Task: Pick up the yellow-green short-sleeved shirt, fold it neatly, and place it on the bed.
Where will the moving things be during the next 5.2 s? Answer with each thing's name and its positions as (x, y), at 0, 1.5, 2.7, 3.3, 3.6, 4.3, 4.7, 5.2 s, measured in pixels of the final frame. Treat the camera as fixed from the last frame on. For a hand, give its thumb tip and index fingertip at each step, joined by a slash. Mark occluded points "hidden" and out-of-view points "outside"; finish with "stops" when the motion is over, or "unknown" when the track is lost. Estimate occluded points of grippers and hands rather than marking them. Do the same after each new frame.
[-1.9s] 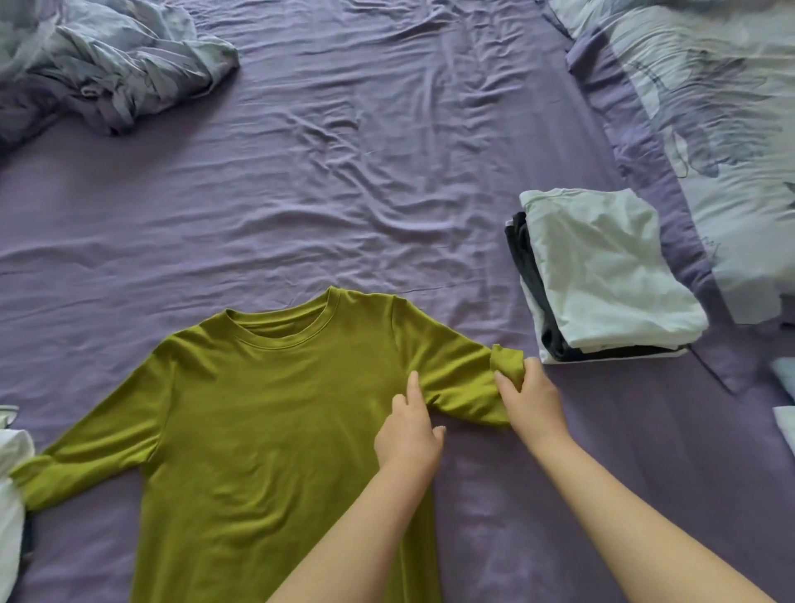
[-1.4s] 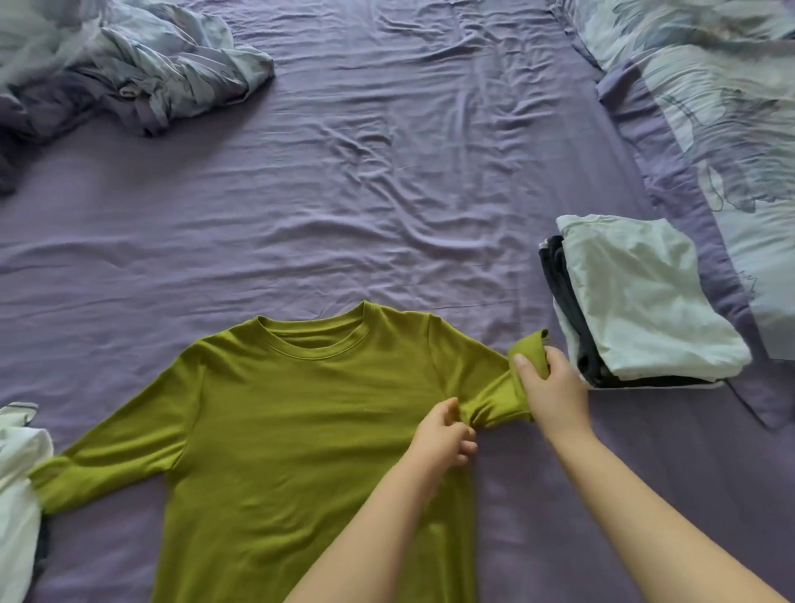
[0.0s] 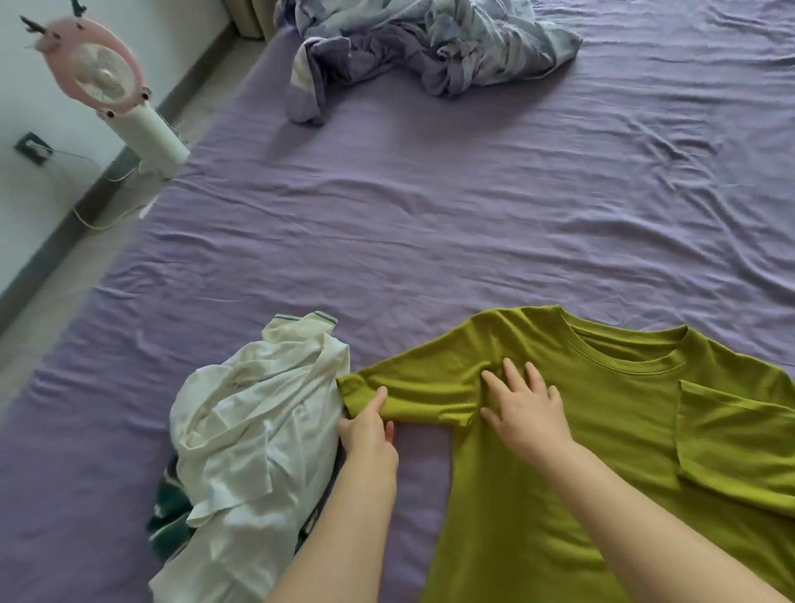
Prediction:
yellow-green shirt: (596, 522) (629, 571) outside (669, 528) (644, 461) (609, 433) (607, 427) (616, 442)
left hand: (389, 388)/(365, 392) (462, 535)/(430, 491) outside (488, 406)/(515, 409) (481, 327)/(504, 325) (654, 375)/(655, 387) (753, 354)/(746, 356) (747, 422)/(762, 422)
right hand: (480, 402)/(483, 366) outside/(571, 566) outside (766, 478)/(758, 493) (723, 366)/(715, 380) (703, 418)/(709, 404) outside outside

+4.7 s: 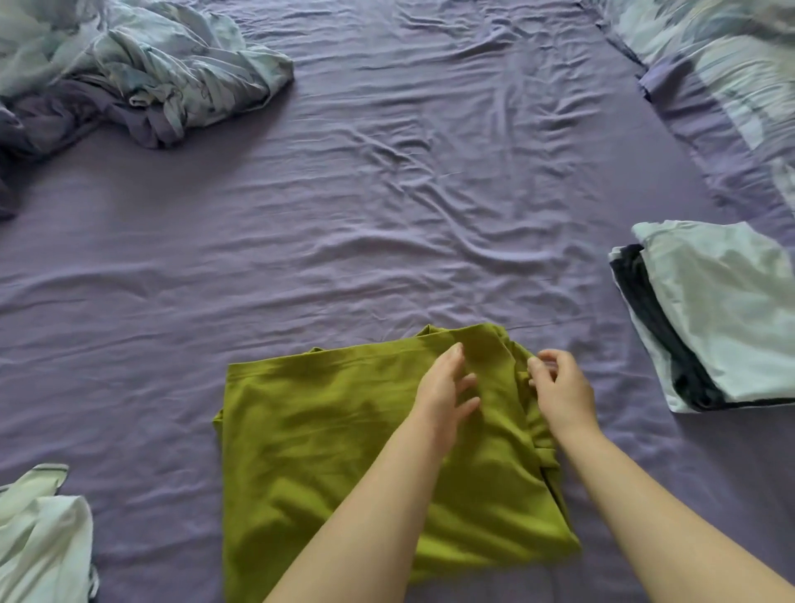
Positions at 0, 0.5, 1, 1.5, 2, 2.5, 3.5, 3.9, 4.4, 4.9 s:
yellow-green shirt: (388, 454) (395, 468) (388, 467) (318, 497) (305, 468) (312, 477) (634, 425) outside (765, 309) (738, 306)
left hand: (460, 345)/(466, 343) (473, 410)/(485, 403) (458, 412)/(476, 410) (244, 387)/(305, 373) (279, 486)/(247, 473) (265, 514)/(225, 480) (528, 368)/(541, 367) (788, 198)/(792, 212) (746, 337)/(669, 282) (769, 451)/(713, 402)
right hand: (530, 356)/(532, 355) (539, 417)/(543, 403) (499, 437)/(532, 387) (289, 476)/(307, 373) (307, 512)/(297, 478) (377, 501)/(385, 466) (691, 393)/(667, 335) outside outside outside

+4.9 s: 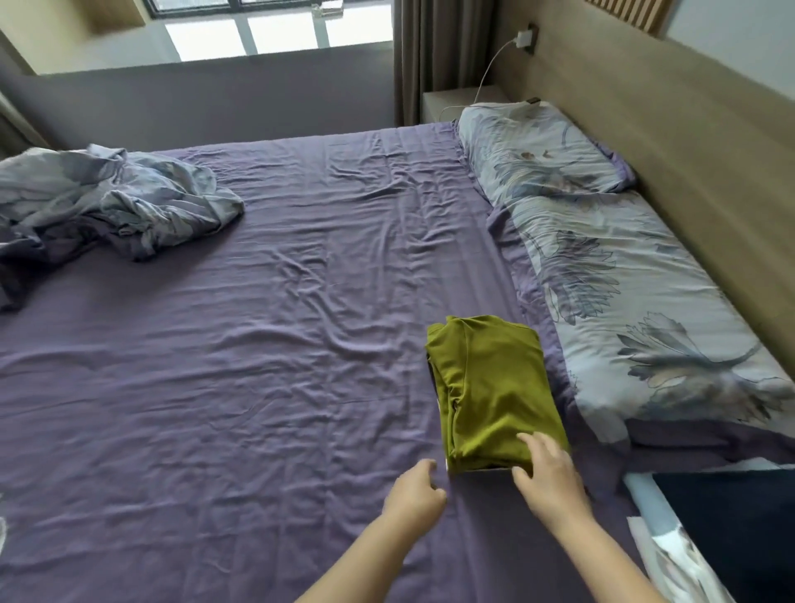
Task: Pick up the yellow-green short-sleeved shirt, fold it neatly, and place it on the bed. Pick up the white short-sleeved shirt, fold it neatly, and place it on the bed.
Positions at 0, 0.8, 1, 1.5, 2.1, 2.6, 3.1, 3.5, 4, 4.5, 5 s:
left hand: (436, 489)/(431, 457) outside outside outside outside outside outside outside unknown
right hand: (514, 458)/(519, 424) outside outside outside outside outside outside outside unknown

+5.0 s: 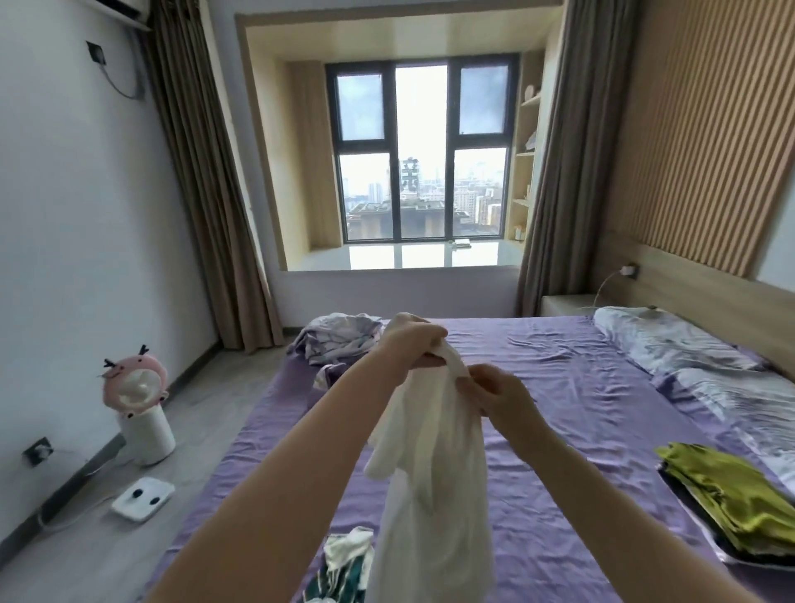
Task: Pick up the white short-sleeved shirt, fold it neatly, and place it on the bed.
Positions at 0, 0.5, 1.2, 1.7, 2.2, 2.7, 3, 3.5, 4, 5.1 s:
white short-sleeved shirt: (435, 479) (453, 471) (433, 556) (562, 547) (737, 569) outside (779, 563) (681, 509) (710, 540) outside
left hand: (434, 343)/(448, 337) (425, 343)/(417, 354) (504, 426)/(469, 429) (577, 387)/(566, 404) (705, 399)/(699, 412) (757, 422)/(744, 425) (652, 390)/(635, 372) (558, 365)/(539, 375) (564, 408)/(550, 433) (517, 569)/(521, 575)
right hand: (456, 381)/(454, 382) (472, 412)/(472, 394) (499, 376)/(515, 386) (583, 417)/(594, 393) (712, 425)/(703, 404) (758, 456)/(774, 451) (792, 396)/outside (775, 389)/(755, 386) (769, 419)/(763, 424) (656, 581)/(663, 591)

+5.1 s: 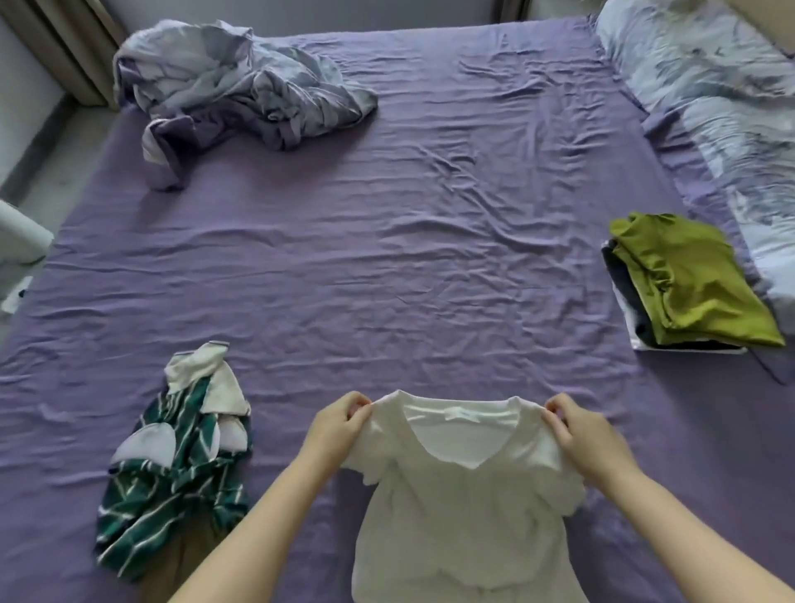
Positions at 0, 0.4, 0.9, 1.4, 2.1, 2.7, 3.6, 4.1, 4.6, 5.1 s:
white short-sleeved shirt: (462, 522) (457, 447) (458, 396) (478, 394) (478, 399) (480, 397) (464, 417) (446, 407) (426, 393) (436, 408)
left hand: (370, 404)/(372, 413) (375, 332)/(379, 333) (443, 304)/(445, 298) (529, 321)/(523, 322) (529, 314)/(528, 317) (530, 306)/(529, 309) (417, 363)/(417, 357) (352, 346)/(341, 335) (322, 359)/(312, 361) (307, 377)/(288, 375)
right hand: (542, 408)/(547, 415) (516, 332)/(517, 334) (527, 322)/(526, 321) (553, 346)/(563, 347) (564, 356)/(565, 346) (579, 346)/(582, 327) (501, 354)/(496, 341) (377, 328)/(373, 320) (347, 333)/(343, 329) (364, 382)/(350, 359)

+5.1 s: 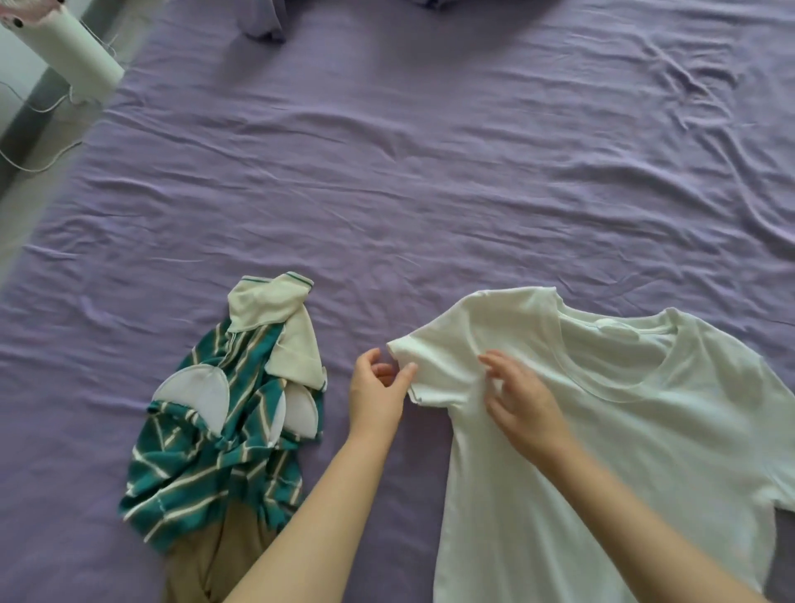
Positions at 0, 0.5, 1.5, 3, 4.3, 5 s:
white short-sleeved shirt: (609, 485) (603, 537) (609, 585) (605, 585) (610, 580) (637, 522)
left hand: (412, 365)/(382, 349) (476, 584)/(461, 576) outside outside (683, 579)/(665, 563) (779, 425)/outside
right hand: (492, 398)/(478, 358) outside/(581, 583) outside outside outside outside

